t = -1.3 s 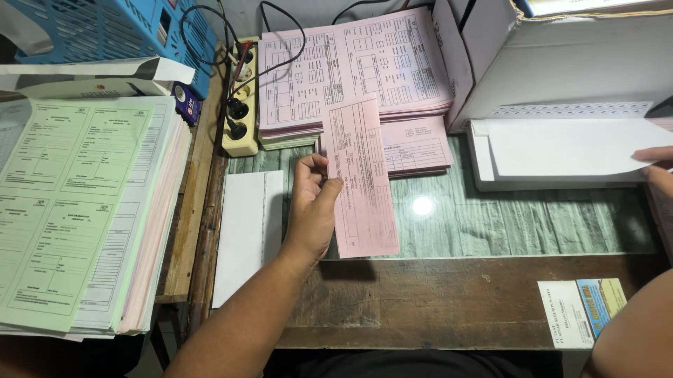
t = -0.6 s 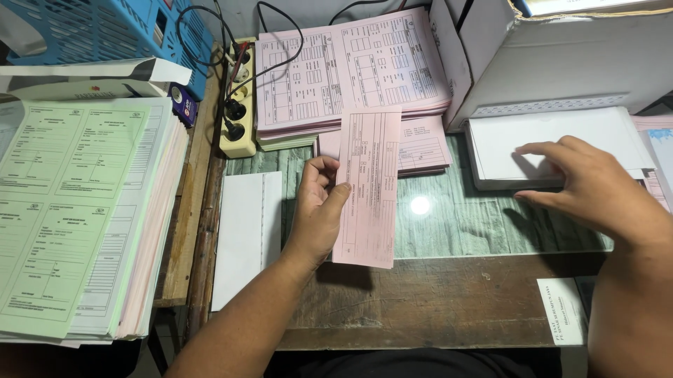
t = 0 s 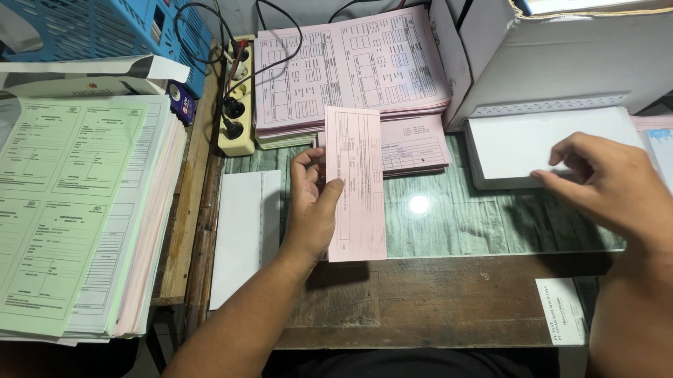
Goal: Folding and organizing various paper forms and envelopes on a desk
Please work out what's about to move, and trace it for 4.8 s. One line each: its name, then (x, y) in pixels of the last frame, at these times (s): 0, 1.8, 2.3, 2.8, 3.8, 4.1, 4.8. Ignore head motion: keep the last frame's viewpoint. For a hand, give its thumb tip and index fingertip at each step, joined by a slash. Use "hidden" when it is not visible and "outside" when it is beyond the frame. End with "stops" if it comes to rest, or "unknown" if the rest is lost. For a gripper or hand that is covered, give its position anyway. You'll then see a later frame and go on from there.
pink printed form: (355, 184) hidden (468, 124) (620, 180) (372, 151) (363, 172) (379, 173)
left hand: (338, 180)/(323, 155) (376, 220)/(371, 181) (382, 223)/(376, 186) (383, 223)/(377, 189) (345, 168)/(338, 151) (340, 171)/(314, 146) (308, 163)/(304, 155)

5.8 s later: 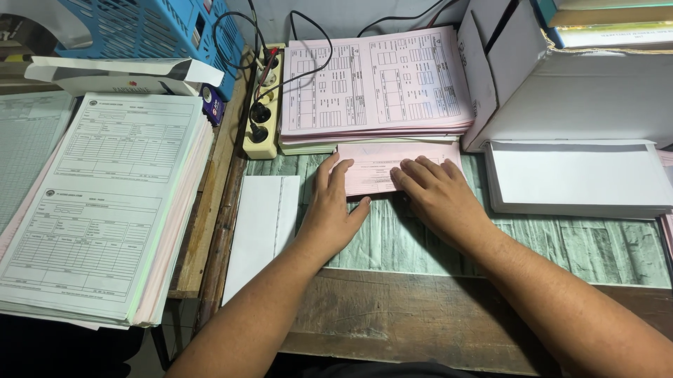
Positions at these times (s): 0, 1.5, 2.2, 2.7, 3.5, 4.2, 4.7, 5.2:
pink printed form: (391, 176) (380, 196) (383, 175) (389, 176) (397, 179) (392, 179) (392, 166) (386, 166)
stack of folded pink forms: (397, 152) (378, 169) (384, 173) (420, 133) (401, 162) (393, 160) (391, 191) (393, 190)
left hand: (367, 202)/(350, 163) (347, 193)/(315, 143) (317, 163)/(310, 141) (351, 200)/(321, 144) (352, 186)/(335, 154) (367, 203)/(336, 151) (362, 200)/(334, 146) (319, 203)/(285, 161)
right hand: (410, 195)/(395, 175) (422, 208)/(421, 179) (429, 197)/(421, 181) (461, 179)/(460, 159) (436, 192)/(417, 175) (438, 200)/(425, 165) (439, 200)/(432, 158) (419, 202)/(409, 167)

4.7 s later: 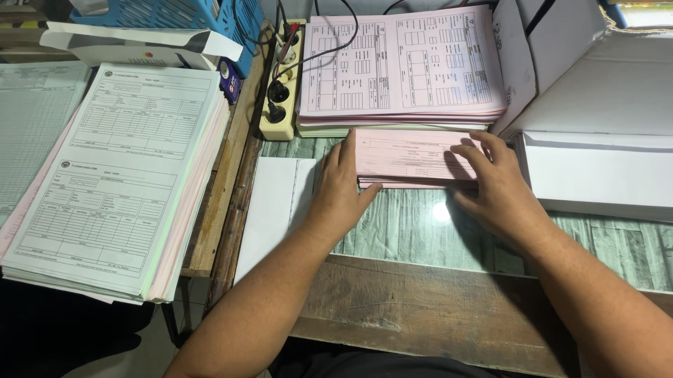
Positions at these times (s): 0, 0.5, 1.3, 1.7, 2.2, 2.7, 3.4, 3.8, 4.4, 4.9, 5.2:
pink printed form: (415, 154) (409, 154) (448, 154) stops
white envelope: (277, 216) (263, 221) (344, 165) (427, 183) (440, 163) (438, 176) (432, 173) (500, 168) (623, 156) (597, 156) (596, 160)
pink printed form: hidden hidden hidden hidden hidden hidden (383, 156) (351, 141) (365, 143) (375, 150) (374, 150)
stack of folded pink forms: (415, 181) (449, 181) stops
left hand: (377, 189)/(352, 131) (333, 190)/(299, 145) (363, 203)/(382, 198) (411, 280)/(423, 267) (391, 193)/(402, 178) (393, 194)/(404, 193) (379, 167)/(371, 167) (335, 146)/(323, 149) (348, 148)/(335, 148) (358, 153)/(344, 151) (359, 153)/(344, 150)
right hand: (459, 193)/(455, 148) (438, 194)/(431, 156) (442, 197)/(417, 214) (458, 197)/(439, 190) (437, 204)/(427, 177) (448, 193)/(430, 161) (456, 177)/(441, 152) (529, 148)/(545, 156) (659, 178)/(661, 173) (652, 180)/(648, 176) (651, 186)/(645, 178)

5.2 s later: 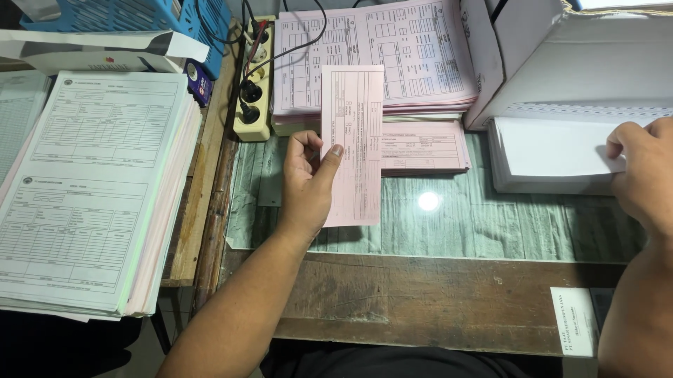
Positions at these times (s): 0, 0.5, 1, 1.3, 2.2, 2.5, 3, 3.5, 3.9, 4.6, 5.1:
white envelope: (568, 142) (576, 148) (571, 152) (584, 151) stops
pink printed form: (351, 145) (358, 148) (361, 151) (374, 159) (408, 196) (411, 197) (419, 195) (431, 194) (438, 179) (449, 168) (432, 255)
left hand: (336, 149)/(321, 148) (344, 152)/(328, 149) (344, 155)/(330, 143) (358, 165)/(352, 143) (401, 196)/(384, 178) (396, 192)/(384, 180) (396, 180)/(377, 211) (393, 180)/(384, 178) (355, 156)/(355, 146) (324, 151)/(325, 126) (326, 238)/(318, 243)
right hand: (621, 163)/(615, 156) (605, 184)/(592, 148) (556, 150)/(569, 122) (540, 147)/(553, 121) (445, 190)/(428, 178) (440, 199)/(428, 186) (424, 212)/(420, 192) (448, 198)/(430, 181) (499, 189)/(476, 164) (585, 142)/(562, 109) (544, 218)/(530, 214)

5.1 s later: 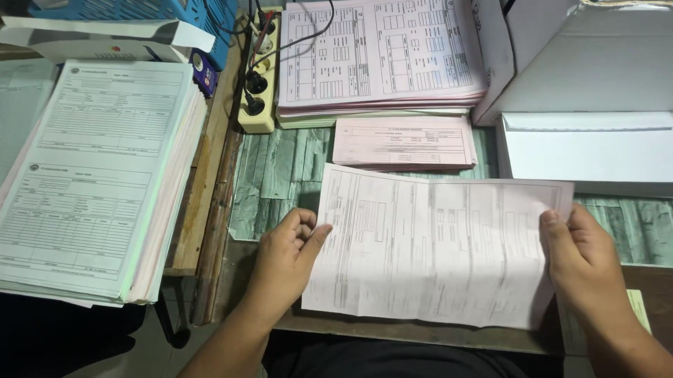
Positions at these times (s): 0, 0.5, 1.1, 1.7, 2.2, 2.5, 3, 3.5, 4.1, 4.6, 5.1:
pink printed form: (433, 248) (429, 269) stops
left hand: (327, 228)/(319, 233) (411, 282)/(405, 217) (422, 286)/(416, 203) (404, 295)/(380, 208) (392, 301)/(354, 219) (422, 301)/(382, 205) (384, 279)/(348, 195) (414, 336)/(387, 233) (418, 312)/(374, 227) (410, 301)/(370, 219) (383, 196)/(394, 157)
right hand: (550, 213)/(535, 209) (479, 255)/(504, 198) (426, 271)/(438, 201) (445, 279)/(463, 212) (464, 308)/(482, 234) (443, 264)/(458, 203) (463, 268)/(485, 200) (433, 305)/(454, 234) (425, 283)/(450, 221) (436, 290)/(456, 225) (446, 267)/(434, 233)

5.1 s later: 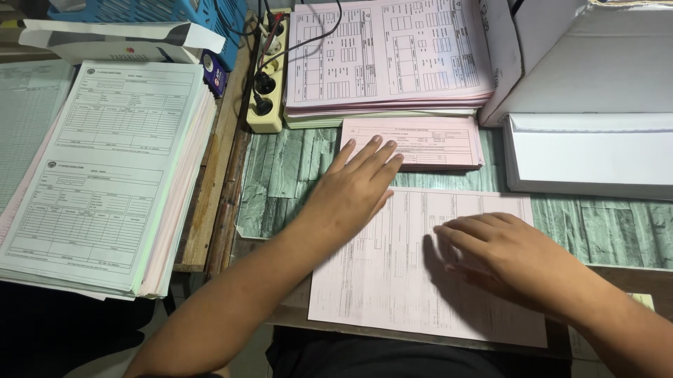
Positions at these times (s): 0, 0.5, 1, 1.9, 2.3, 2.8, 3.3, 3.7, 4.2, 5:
pink printed form: (412, 141) (415, 141) (467, 158) (455, 175) (448, 177) (468, 165) (431, 253) (426, 258) stops
left hand: (388, 194)/(399, 156) (390, 161)/(400, 155) (428, 195)/(426, 175) (442, 232)/(439, 177) (438, 202)/(423, 175) (391, 155)/(381, 178) (340, 242)/(341, 162) (339, 246)/(350, 218) (377, 248)/(348, 217) (399, 267)/(413, 219)
right hand: (450, 266)/(438, 232) (448, 227)/(432, 222) (455, 209)/(468, 174) (442, 217)/(443, 181) (456, 227)/(454, 199) (519, 193)/(506, 170) (528, 274)/(544, 183) (516, 277)/(498, 237) (473, 264)/(498, 237) (442, 269)/(444, 214)

